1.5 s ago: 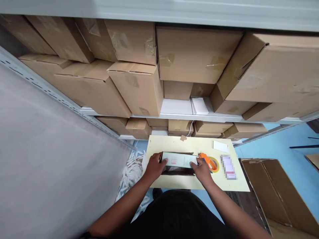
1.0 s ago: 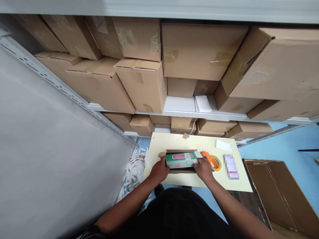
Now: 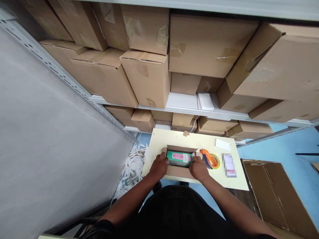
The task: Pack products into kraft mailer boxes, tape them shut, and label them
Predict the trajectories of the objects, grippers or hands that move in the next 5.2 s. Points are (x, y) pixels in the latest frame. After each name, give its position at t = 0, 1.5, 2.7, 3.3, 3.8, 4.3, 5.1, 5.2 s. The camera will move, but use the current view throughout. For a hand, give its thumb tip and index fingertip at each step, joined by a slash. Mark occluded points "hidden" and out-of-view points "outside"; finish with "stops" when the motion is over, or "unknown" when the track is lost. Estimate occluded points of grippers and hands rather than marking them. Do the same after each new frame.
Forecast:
green and pink product box: (179, 158) (177, 158) outside outside outside outside outside outside
kraft mailer box: (180, 165) (180, 162) outside outside outside hidden hidden hidden
left hand: (167, 163)/(169, 160) (167, 174)/(164, 168) unknown
right hand: (192, 164)/(192, 166) (192, 155)/(189, 152) outside outside outside outside outside outside

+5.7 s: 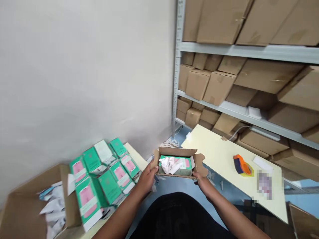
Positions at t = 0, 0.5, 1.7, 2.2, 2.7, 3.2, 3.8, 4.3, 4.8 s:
green and pink product box: (181, 165) (214, 152) hidden hidden hidden hidden hidden hidden hidden
kraft mailer box: (177, 163) (214, 150) (218, 136) (217, 138) stops
orange and blue tape dispenser: (243, 165) (243, 165) (243, 165) (243, 165) (241, 162) (240, 161) (221, 141) (219, 140) (217, 139)
crumpled white filler paper: (171, 165) (210, 151) (216, 136) hidden hidden hidden hidden hidden hidden
left hand: (157, 166)/(157, 158) (199, 143)/(197, 143) (208, 133)/(209, 131) (211, 130)/(212, 132) (209, 136)/(211, 138) (212, 138)/(213, 137) (213, 130)/(212, 135) (213, 130)/(211, 134) (204, 131)/(203, 132)
right hand: (193, 171)/(192, 173) (227, 161)/(223, 163) (225, 144)/(224, 144) (225, 146)/(226, 146) (236, 158)/(237, 158) (240, 156)/(240, 160) (221, 135)/(223, 140) (218, 134)/(222, 139) (217, 133)/(222, 139)

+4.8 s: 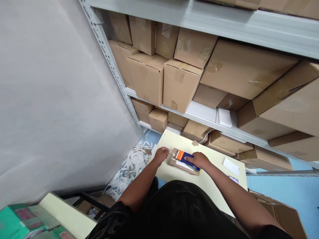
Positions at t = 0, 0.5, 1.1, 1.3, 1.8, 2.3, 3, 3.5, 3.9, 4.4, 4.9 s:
orange and blue tape dispenser: (187, 159) (187, 159) (190, 160) (207, 166) (211, 171) (206, 180) (214, 176) stops
left hand: (170, 150)/(169, 152) (168, 155)/(167, 150) (178, 167)/(177, 151) (177, 166)/(177, 152) (179, 166)/(178, 152) (177, 165)/(178, 151) (174, 150)/(174, 151) (178, 155)/(179, 152) (174, 166)/(175, 157) (167, 169)/(166, 170) unknown
right hand: (185, 157)/(192, 162) (184, 157)/(191, 161) (188, 158)/(194, 160) (205, 163)/(211, 168) (208, 169)/(215, 172) (206, 172)/(208, 181) (205, 169)/(203, 170) (200, 169)/(198, 169) (195, 178)/(197, 170) (207, 192)/(210, 187) (209, 182)/(210, 181)

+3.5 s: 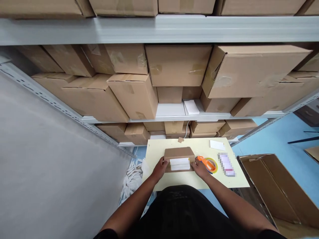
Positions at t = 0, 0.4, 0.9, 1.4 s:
left hand: (167, 160)/(168, 157) (168, 172)/(167, 163) (163, 179)/(164, 179) unknown
right hand: (193, 162)/(191, 163) (193, 173)/(192, 164) (207, 180)/(208, 173) (206, 169)/(207, 168)

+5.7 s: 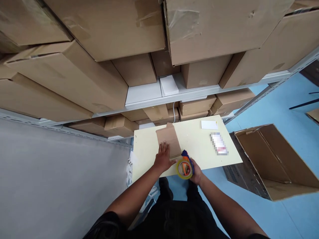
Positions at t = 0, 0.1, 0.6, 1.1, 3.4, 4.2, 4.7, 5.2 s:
kraft mailer box: (168, 142) (166, 142) (167, 142) (167, 142) (167, 145) (167, 148) (168, 148) (170, 146)
orange and blue tape dispenser: (185, 166) (188, 156) (188, 162) hidden (187, 157) (183, 172) (186, 145) (185, 185)
left hand: (176, 161)/(170, 145) (168, 165)/(170, 148) (169, 159)/(169, 141) (163, 152)/(160, 136) (172, 166)/(170, 153) (176, 158)/(168, 143) (171, 165)/(170, 149) (174, 163)/(170, 146)
right hand: (189, 157)/(183, 161) (192, 150)/(188, 154) (191, 153)/(185, 157) unknown

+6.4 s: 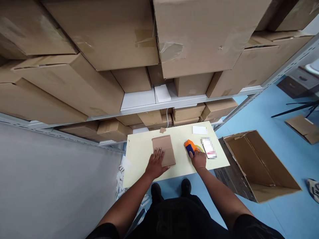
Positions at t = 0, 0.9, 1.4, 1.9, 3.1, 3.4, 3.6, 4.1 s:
orange and blue tape dispenser: (192, 149) (190, 143) (145, 99) (141, 99) stops
left hand: (168, 167)/(164, 151) (166, 165)/(163, 152) (135, 181)/(138, 175) (132, 177)/(135, 172) (146, 155)/(150, 157) (147, 160)/(150, 166) (145, 156)/(150, 160) (144, 160)/(148, 162)
right hand: (190, 152)/(195, 155) (190, 146)/(193, 149) (137, 105)/(144, 103) (129, 103)/(136, 95) (181, 157)/(178, 161) (183, 156)/(179, 162) (183, 148)/(178, 152) (182, 152)/(179, 156)

